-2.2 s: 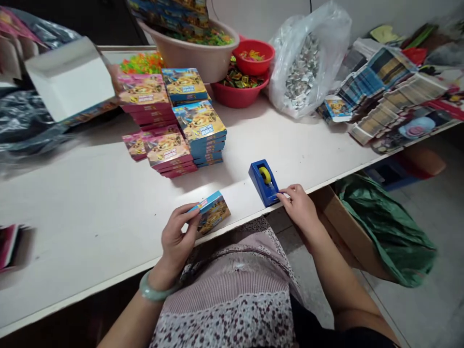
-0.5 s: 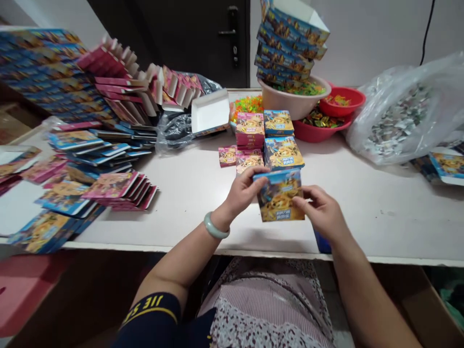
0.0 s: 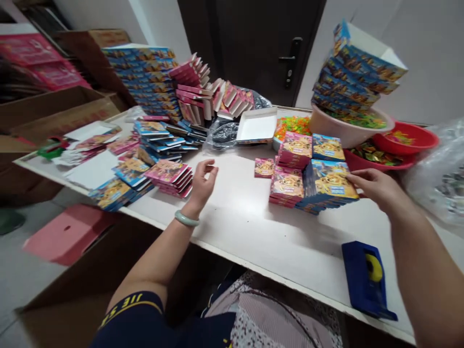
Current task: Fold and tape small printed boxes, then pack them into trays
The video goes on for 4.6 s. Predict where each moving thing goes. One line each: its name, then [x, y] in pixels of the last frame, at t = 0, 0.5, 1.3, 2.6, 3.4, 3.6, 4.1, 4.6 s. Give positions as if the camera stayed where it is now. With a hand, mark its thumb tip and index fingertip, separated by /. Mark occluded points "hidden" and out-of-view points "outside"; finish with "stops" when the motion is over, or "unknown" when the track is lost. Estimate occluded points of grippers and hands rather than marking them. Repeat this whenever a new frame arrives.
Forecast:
small pink printed box: [165, 171] [167, 176] [286, 254] [299, 254] [307, 252] [306, 253] [308, 256] [282, 186]
left hand: [217, 168]/[214, 162] [175, 182]/[179, 181] [275, 244]/[279, 239] [287, 249]/[292, 245] [294, 245]/[300, 241] [296, 248]/[302, 244] [299, 261]/[320, 256] [274, 173]/[274, 170]

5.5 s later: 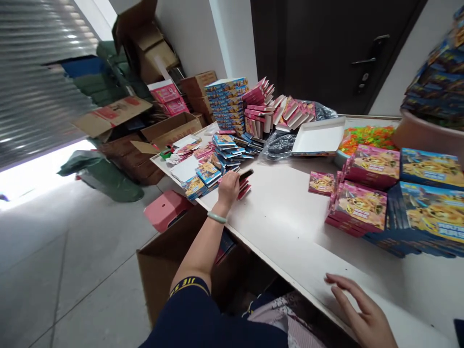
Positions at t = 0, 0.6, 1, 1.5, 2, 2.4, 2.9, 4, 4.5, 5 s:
small pink printed box: [239, 178] [356, 285] [362, 289] [366, 298] [379, 287] [386, 292] [392, 300] [379, 196] stops
small pink printed box: hidden [240, 175] [240, 175] [240, 175] [240, 175] [240, 175] [240, 175] [240, 175] [237, 180] [345, 286]
left hand: [241, 179]/[245, 180] [342, 271]/[343, 262] [354, 275]/[358, 268] [355, 285]/[360, 288] [362, 279]/[371, 278] [365, 278]/[379, 279] [372, 291]/[385, 291] [319, 169]/[314, 165] [239, 181]/[243, 181] [334, 252]/[337, 245]
right hand: [333, 288]/[326, 275] [382, 294]/[379, 286] [389, 295]/[388, 291] [387, 308]/[383, 302] outside outside outside [383, 316]/[370, 300] unknown

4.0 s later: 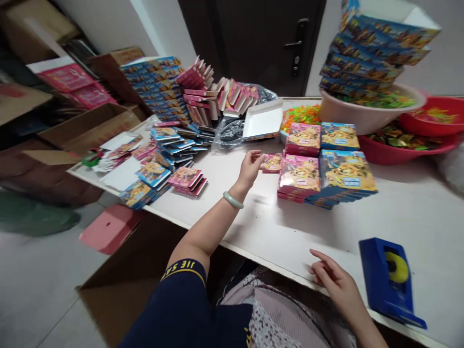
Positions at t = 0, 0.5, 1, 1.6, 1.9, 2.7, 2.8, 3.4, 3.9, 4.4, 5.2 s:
small pink printed box: [184, 177] [188, 181] [289, 254] [301, 250] [302, 253] [313, 252] [314, 248] [319, 249] [319, 249] [322, 257] [298, 167]
left hand: [263, 155]/[259, 152] [191, 181]/[196, 180] [278, 228]/[282, 221] [289, 233]/[291, 231] [296, 247]/[298, 242] [300, 243]/[304, 239] [301, 241]/[306, 238] [305, 241]/[309, 239] [304, 243]/[311, 241] [314, 260]/[330, 253] [291, 147]/[291, 147]

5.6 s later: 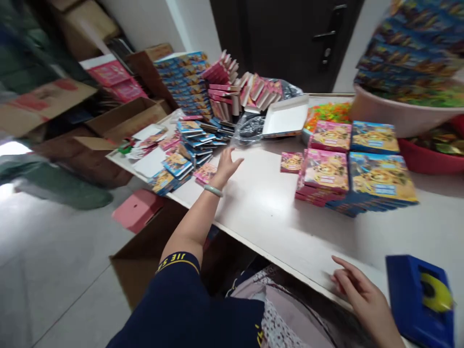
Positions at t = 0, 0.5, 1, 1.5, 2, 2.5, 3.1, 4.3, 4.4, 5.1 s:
small pink printed box: [206, 173] [210, 174] [314, 249] [316, 253] [319, 259] [318, 262] [337, 253] [338, 254] [331, 252] [330, 168]
left hand: [242, 163]/[237, 154] [209, 174]/[214, 173] [298, 238]/[299, 223] [306, 236]/[308, 226] [311, 259]/[315, 252] [308, 260]/[313, 258] [319, 246]/[326, 244] [324, 259]/[343, 254] [321, 249]/[330, 245] [254, 152]/[250, 144]
right hand: [335, 272]/[330, 260] [303, 263]/[302, 250] [328, 252]/[335, 239] [338, 250]/[339, 242] [333, 263]/[330, 257] [333, 271]/[329, 264] [463, 332]/[453, 318] [335, 250]/[340, 233] [331, 249]/[342, 232] [344, 275]/[339, 263]

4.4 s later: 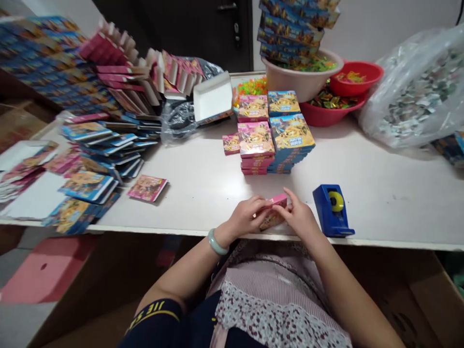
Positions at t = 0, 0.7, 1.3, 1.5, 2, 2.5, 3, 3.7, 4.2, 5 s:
small pink printed box: [274, 211] [254, 141] stops
small pink printed box: [148, 189] [148, 189] [195, 201] [260, 221] [262, 222] [266, 218] [267, 221] [281, 209] [282, 209] [222, 141]
left hand: [266, 211]/[272, 205] [185, 145]/[178, 138] [191, 200]/[197, 195] [252, 209]/[253, 197] [254, 208]/[258, 204] [263, 207]/[261, 207] [259, 220]/[263, 213] [265, 209]/[271, 204] [269, 212]/[274, 208] [206, 118]/[206, 119]
right hand: [276, 208]/[282, 192] [289, 224]/[287, 216] [259, 229]/[261, 207] [269, 220]/[278, 196] [279, 209]/[279, 205] [278, 206]/[279, 208] [281, 222]/[278, 216] [352, 225]/[344, 224] [320, 235]/[313, 236] [284, 210]/[279, 203]

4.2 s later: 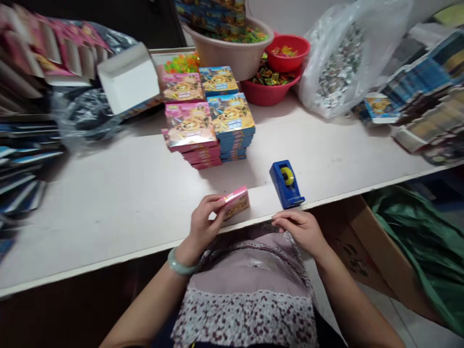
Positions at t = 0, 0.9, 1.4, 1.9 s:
small pink printed box: [234, 203] [131, 143] [137, 139] [167, 139]
left hand: [225, 209]/[227, 203] [86, 111]/[95, 113] [123, 117]/[125, 120] [153, 129]/[149, 124]
right hand: [276, 216]/[272, 218] [238, 202]/[235, 196] [250, 193]/[247, 189] [201, 10]/[202, 14]

